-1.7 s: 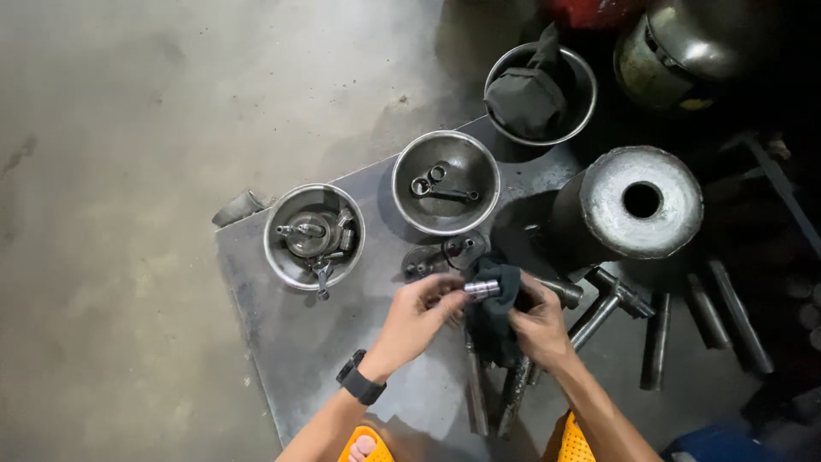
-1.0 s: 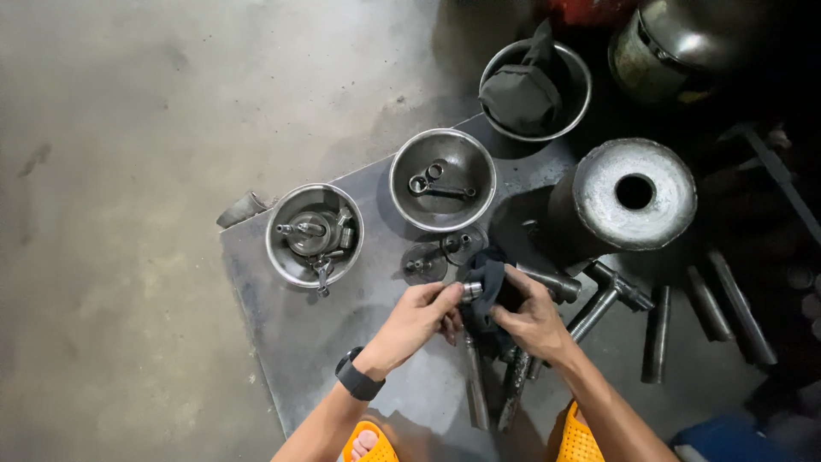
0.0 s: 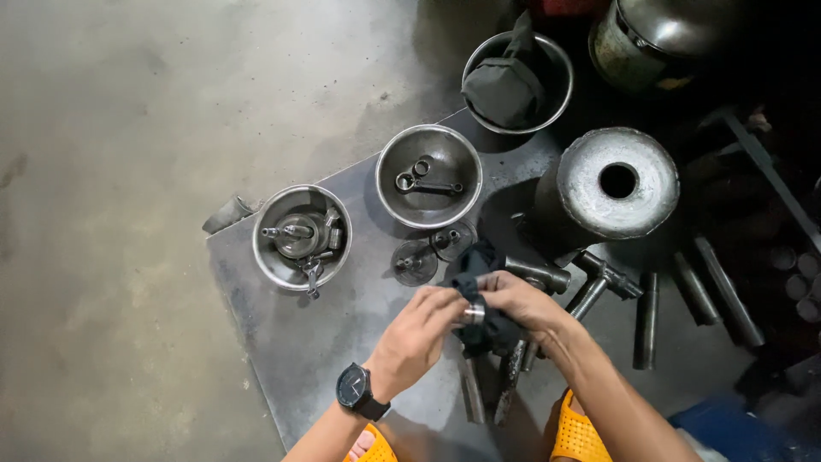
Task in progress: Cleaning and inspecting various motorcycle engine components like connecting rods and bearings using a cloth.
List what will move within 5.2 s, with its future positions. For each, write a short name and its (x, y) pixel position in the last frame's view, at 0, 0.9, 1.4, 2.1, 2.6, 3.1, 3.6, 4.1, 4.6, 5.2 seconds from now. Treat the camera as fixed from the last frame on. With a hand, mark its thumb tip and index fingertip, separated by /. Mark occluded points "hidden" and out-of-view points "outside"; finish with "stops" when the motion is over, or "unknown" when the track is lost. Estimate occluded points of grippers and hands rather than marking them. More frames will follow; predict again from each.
short shiny steel crank pin: (471, 313) (608, 180) (624, 176) (661, 166) (440, 218) (378, 232) (400, 252) (404, 258) (407, 259) (413, 262)
micrometer: hidden hidden hidden hidden (675, 156) (393, 213) (402, 210) (407, 214) (413, 208) (424, 205)
left hand: (451, 324)/(466, 301) (608, 185)/(616, 180) unknown
right hand: (471, 300)/(459, 302) outside outside outside (694, 220)/(673, 91) (414, 188)/(377, 154) (398, 195)/(385, 168) (391, 187)/(383, 179) (419, 176)/(414, 152) (477, 129)/(419, 145)

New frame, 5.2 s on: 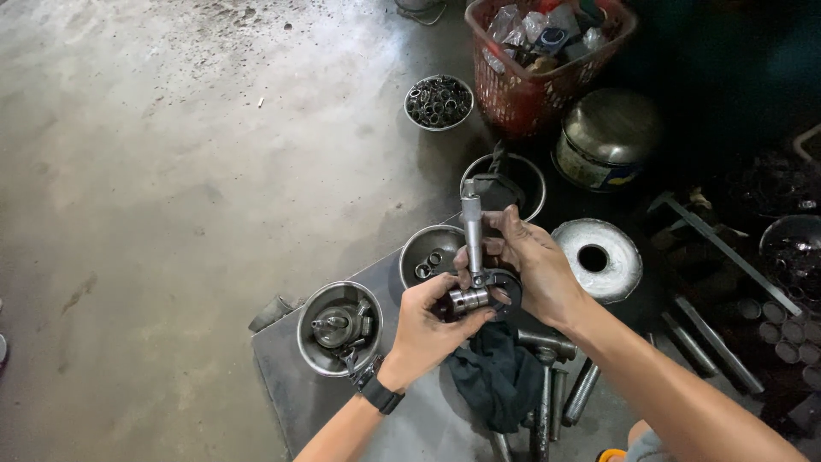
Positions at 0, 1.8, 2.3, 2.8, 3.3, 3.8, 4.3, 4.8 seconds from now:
short shiny steel crank pin: (470, 299) hidden (638, 317) (524, 228) (430, 294) (432, 282) (433, 271) (433, 271)
micrometer: (476, 254) outside hidden hidden hidden hidden hidden hidden
small bearing ring: (435, 259) (435, 259) (435, 259) (435, 259) (435, 259) (429, 246) (660, 196) (803, 204)
right hand: (511, 200)/(467, 216) outside outside (727, 445)/(718, 432) (521, 300)/(516, 288) (433, 250)/(434, 251) (662, 208)/(655, 203) (799, 223)/(802, 205)

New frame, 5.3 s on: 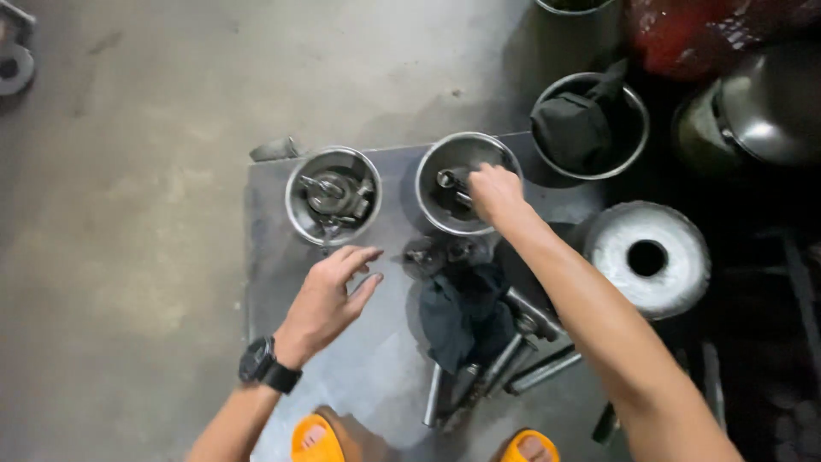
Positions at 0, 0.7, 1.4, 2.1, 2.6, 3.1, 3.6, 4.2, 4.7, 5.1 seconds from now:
dark cleaning cloth: (464, 316) (464, 316) (464, 316) (484, 327) (476, 291) (467, 296) (465, 291) (458, 329) (453, 318) (445, 318)
dark steel connecting rod: (459, 184) (461, 218) (357, 272) (387, 290) (426, 326) (388, 283) (418, 318) (422, 321) (411, 302) (378, 292)
left hand: (376, 277)/(382, 252) (415, 265)/(419, 237) (364, 283)/(370, 274) (387, 299)/(398, 300) (424, 334)/(426, 342) (381, 293)/(396, 305) (413, 324)/(418, 329) (408, 320)/(417, 304) (404, 314)/(409, 289) (386, 298)/(399, 281)
right hand: (478, 189)/(480, 191) (464, 236)/(455, 227) (515, 349)/(521, 338) (493, 340)/(501, 341) (440, 292)/(449, 299) (474, 289)/(472, 288) (469, 273)/(470, 276) (440, 337)/(430, 336) (435, 338)/(439, 320) (458, 329)/(452, 321)

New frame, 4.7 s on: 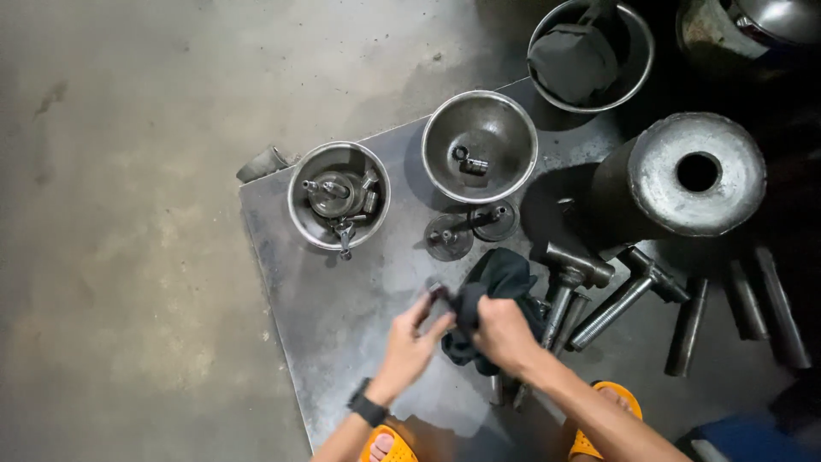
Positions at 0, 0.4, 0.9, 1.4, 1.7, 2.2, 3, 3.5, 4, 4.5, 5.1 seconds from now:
dark cleaning cloth: (493, 305) (500, 306) (501, 290) (511, 291) (521, 290) (533, 271) stops
dark steel connecting rod: (443, 299) (409, 299) (427, 305) (404, 304) (433, 298) (412, 297) (426, 303) (425, 299) (425, 297) (433, 283) (450, 284)
left hand: (442, 314)/(438, 286) (423, 303)/(432, 282) (435, 320)/(443, 317) (417, 287)/(423, 284) (446, 304)/(443, 301) (449, 295)/(447, 286) (415, 267)/(435, 284) (419, 268)/(434, 291) (421, 271)/(434, 288) (432, 286)/(428, 265) (452, 285)/(455, 278)
right hand: (472, 328)/(472, 309) (497, 315)/(488, 308) (498, 318)/(486, 293) (531, 287)/(521, 257) (538, 306)/(540, 269) (483, 295)/(486, 254) (428, 275)/(427, 270) (431, 276)/(427, 272) (435, 280)/(432, 272) (437, 280)/(431, 268) (455, 281)/(458, 268)

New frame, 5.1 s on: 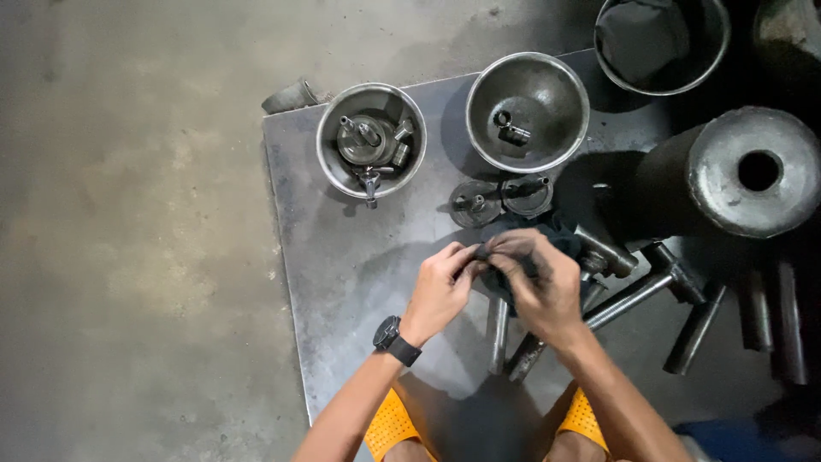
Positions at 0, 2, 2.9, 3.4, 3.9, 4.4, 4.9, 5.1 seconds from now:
dark steel connecting rod: (480, 261) hidden (623, 236) (365, 292) (404, 294) (405, 296) (390, 287) (394, 286)
clear plastic bag of metal pins: hidden hidden hidden (415, 278) (440, 265) (436, 263) (429, 231) (431, 234)
right hand: (489, 258)/(494, 245) outside unknown

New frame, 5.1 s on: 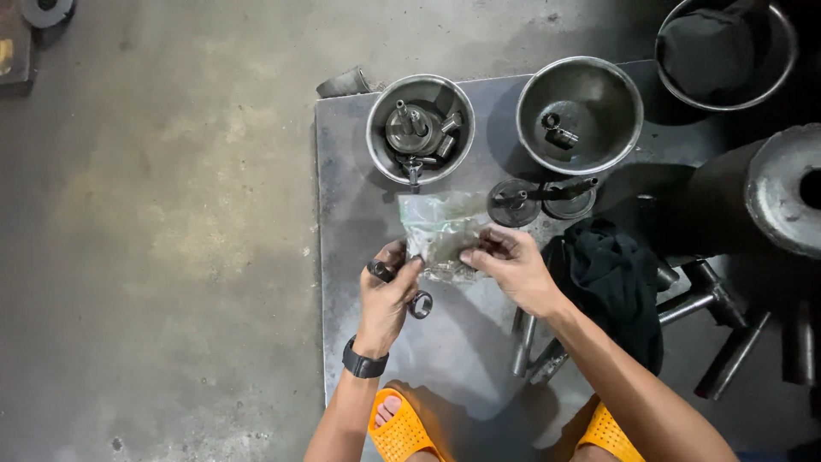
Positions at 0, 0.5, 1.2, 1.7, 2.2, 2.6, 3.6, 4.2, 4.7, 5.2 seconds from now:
dark steel connecting rod: (400, 287) (406, 286) (392, 291) (411, 290) (394, 277) (403, 292) (411, 298) (412, 295) (419, 285) (429, 286)
clear plastic bag of metal pins: (445, 236) (419, 234) (423, 248) (434, 255) (444, 270) (447, 268) (456, 272) (454, 270) stops
left hand: (420, 258)/(410, 251) (444, 274)/(425, 274) (427, 274)/(409, 290) (421, 257)/(414, 269) (439, 273)/(427, 262) (429, 253)/(424, 268) (456, 279)/(442, 274) (450, 287)/(438, 284) (461, 271)/(450, 276) (467, 288)/(454, 286)
right hand: (451, 256)/(463, 252) (450, 258)/(457, 261) (448, 275)/(448, 274) (461, 262)/(467, 264) (473, 269)/(483, 274) (468, 268)/(471, 262) (454, 284)/(464, 271) (463, 277)/(476, 273) (456, 275)/(464, 270) (451, 272)/(455, 264)

